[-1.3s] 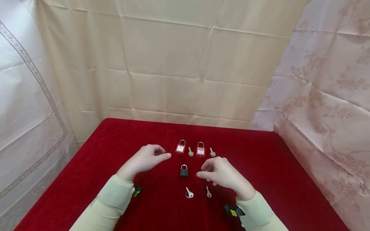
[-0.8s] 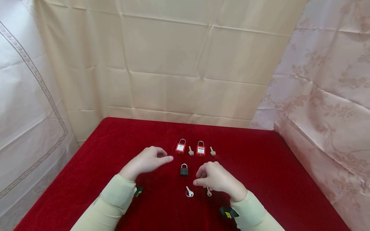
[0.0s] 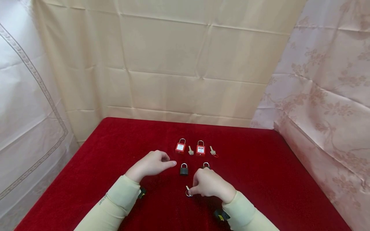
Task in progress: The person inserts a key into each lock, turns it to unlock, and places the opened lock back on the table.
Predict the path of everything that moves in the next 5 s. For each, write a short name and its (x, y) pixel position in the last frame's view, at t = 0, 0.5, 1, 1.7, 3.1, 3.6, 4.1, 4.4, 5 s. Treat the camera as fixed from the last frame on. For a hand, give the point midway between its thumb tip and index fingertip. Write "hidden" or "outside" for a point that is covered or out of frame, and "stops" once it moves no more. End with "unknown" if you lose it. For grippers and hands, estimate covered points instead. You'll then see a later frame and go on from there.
silver key with ring: (188, 191) (189, 190) (189, 191) (191, 184) (198, 162) (199, 161) (200, 165) stops
left hand: (173, 163) (174, 165) (174, 167) (173, 161) (177, 157) (182, 162) (184, 167) (185, 170) (186, 171)
right hand: (192, 193) (192, 195) (192, 195) (193, 187) (199, 165) (200, 163) (200, 166) (200, 168) (201, 169)

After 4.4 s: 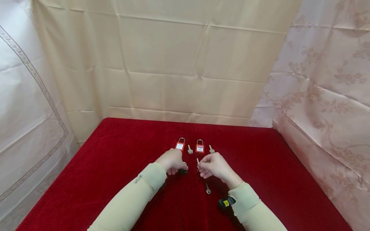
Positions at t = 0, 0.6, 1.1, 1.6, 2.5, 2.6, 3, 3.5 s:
black padlock with silver shackle: (183, 171) (184, 170) (185, 170) (186, 169) (184, 149) (183, 148) (178, 145) (173, 145)
silver key with ring: (198, 165) (199, 165) (200, 165) (201, 162) (199, 151) (199, 151) (193, 152) (191, 155)
left hand: (184, 169) (186, 169) (187, 170) (187, 170) (187, 150) (186, 148) (180, 144) (174, 145)
right hand: (199, 166) (200, 167) (201, 166) (202, 165) (200, 155) (199, 154) (194, 157) (191, 160)

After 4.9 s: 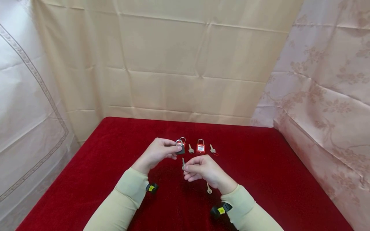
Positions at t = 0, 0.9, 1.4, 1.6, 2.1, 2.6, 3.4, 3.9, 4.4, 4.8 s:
silver key with ring: (184, 166) (184, 164) (185, 165) (185, 165) (185, 165) (185, 164) (186, 163) (187, 162) (188, 160) (188, 158)
left hand: (182, 149) (184, 151) (184, 152) (184, 152) (184, 152) (184, 152) (185, 153) (186, 155) (187, 153) (187, 151)
right hand: (185, 169) (185, 168) (185, 168) (185, 168) (185, 168) (185, 167) (186, 165) (187, 163) (188, 160) (188, 159)

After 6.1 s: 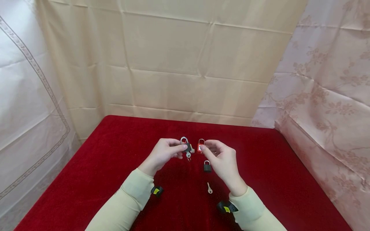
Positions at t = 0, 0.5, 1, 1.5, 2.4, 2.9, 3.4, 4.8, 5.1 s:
right hand: (202, 146) (193, 156) (191, 160) (191, 160) (191, 160) (191, 160) (189, 160) (194, 152) (202, 143)

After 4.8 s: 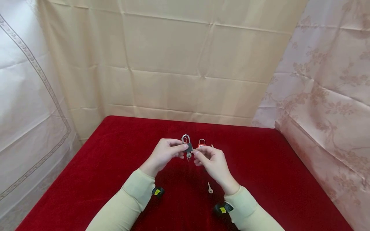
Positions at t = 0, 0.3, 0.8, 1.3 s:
right hand: (195, 152) (202, 143) (211, 133) (209, 130)

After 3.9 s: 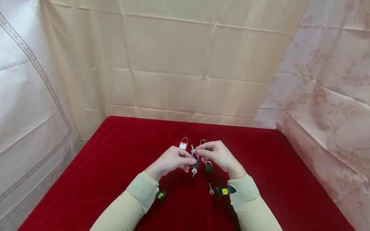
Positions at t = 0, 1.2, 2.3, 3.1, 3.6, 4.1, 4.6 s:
right hand: (197, 152) (199, 152) (204, 144) (199, 150) stops

